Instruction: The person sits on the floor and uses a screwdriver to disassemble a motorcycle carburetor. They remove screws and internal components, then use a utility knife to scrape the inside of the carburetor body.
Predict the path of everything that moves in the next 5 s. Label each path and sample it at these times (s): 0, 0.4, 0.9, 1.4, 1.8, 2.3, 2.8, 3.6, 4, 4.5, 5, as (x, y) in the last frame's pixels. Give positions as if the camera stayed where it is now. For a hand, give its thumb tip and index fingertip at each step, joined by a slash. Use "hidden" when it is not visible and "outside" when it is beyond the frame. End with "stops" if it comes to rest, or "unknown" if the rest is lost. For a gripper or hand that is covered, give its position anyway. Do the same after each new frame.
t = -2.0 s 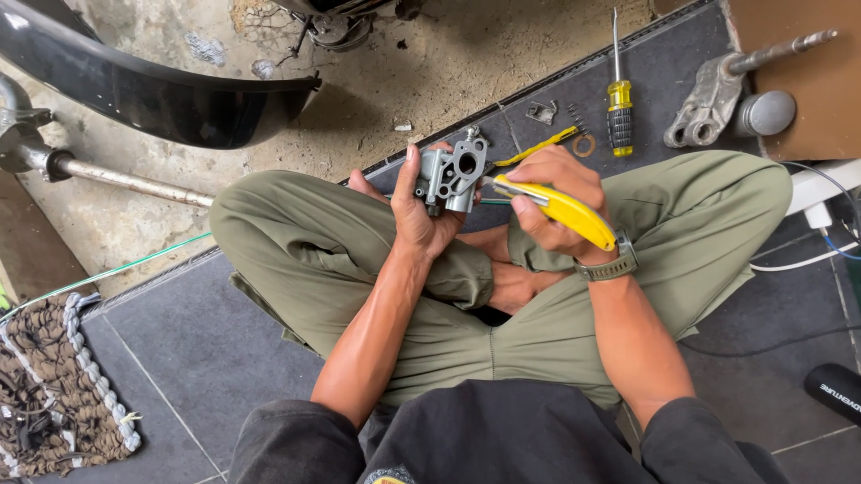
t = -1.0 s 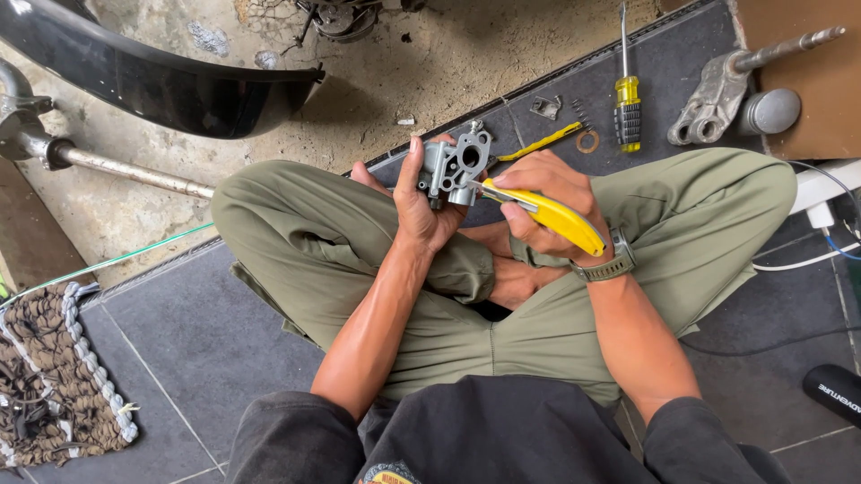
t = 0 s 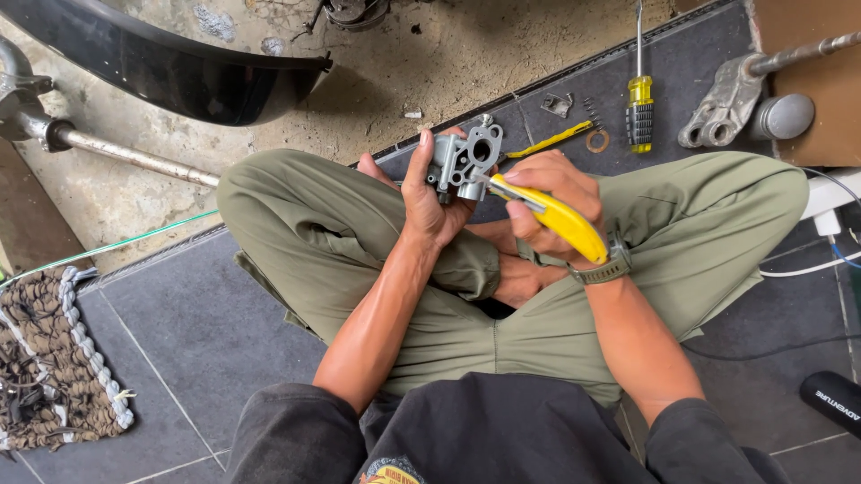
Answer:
yellow utility knife: (552, 212) (533, 229) (528, 229) (540, 221) (526, 232) (528, 231) (527, 235) (542, 222) (539, 225) (543, 218) (545, 211)
left hand: (423, 131)/(463, 131) (423, 134)/(460, 132) (424, 134)/(462, 133) (428, 138)/(464, 135) (427, 136)/(462, 134) (428, 140)/(462, 135) (433, 141)/(467, 135) (440, 142)/(476, 140) stops
right hand: (508, 201)/(509, 180) (488, 212)/(499, 189) (483, 213)/(492, 193) (493, 205)/(502, 188) (481, 219)/(489, 198) (484, 217)/(491, 197) (485, 222)/(488, 199) (496, 209)/(495, 187) (491, 211)/(491, 188) (496, 207)/(493, 184) (496, 205)/(492, 181)

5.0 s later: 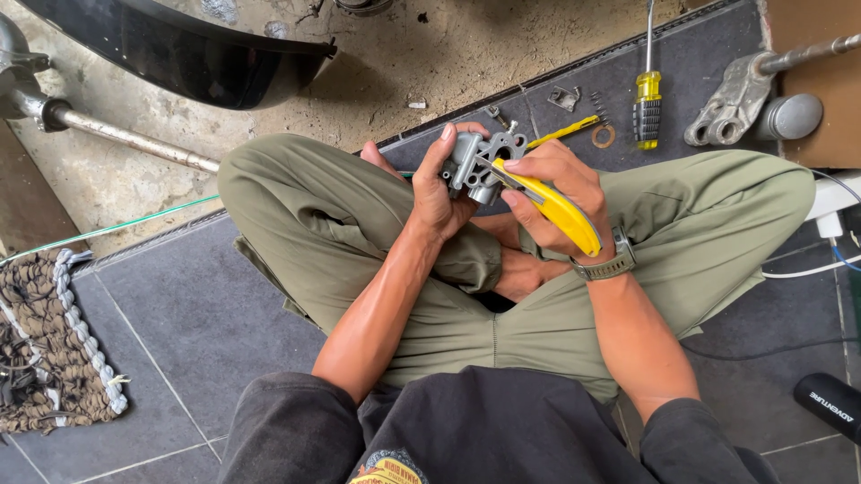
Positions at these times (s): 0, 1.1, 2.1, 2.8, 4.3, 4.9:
yellow utility knife: (553, 203) (565, 195) (568, 200) (566, 200) (574, 199) (585, 195)
right hand: (503, 196)/(500, 171) (523, 178)/(529, 154) (527, 186)/(529, 161) (525, 183)/(529, 156) (538, 175)/(548, 159) (538, 166)/(554, 156)

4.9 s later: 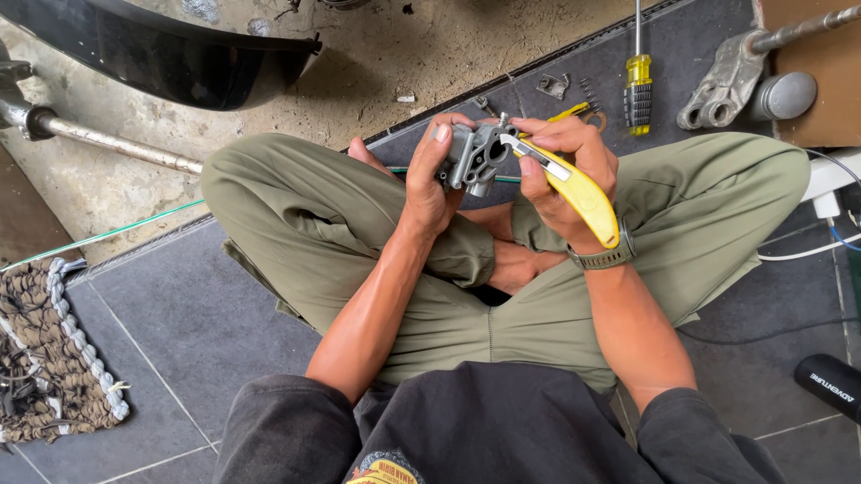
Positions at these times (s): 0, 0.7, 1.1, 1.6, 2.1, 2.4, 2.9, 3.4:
yellow utility knife: (573, 186) (581, 181) (582, 178) (578, 179) (584, 179) (588, 178) (608, 168) (608, 158)
left hand: (442, 128)/(471, 120) (446, 134)/(467, 126) (448, 135)/(469, 125) (447, 132)/(470, 124) (449, 133)/(475, 126) (446, 132)/(478, 128) (440, 128)/(480, 132) (432, 123)/(484, 134)
right hand: (523, 158)/(541, 147) (528, 151)/(541, 149) (534, 148)/(542, 147) (529, 149)/(542, 145) (530, 151)/(540, 148) (531, 152)/(543, 148) (567, 143)/(563, 134) (561, 152)/(562, 130)

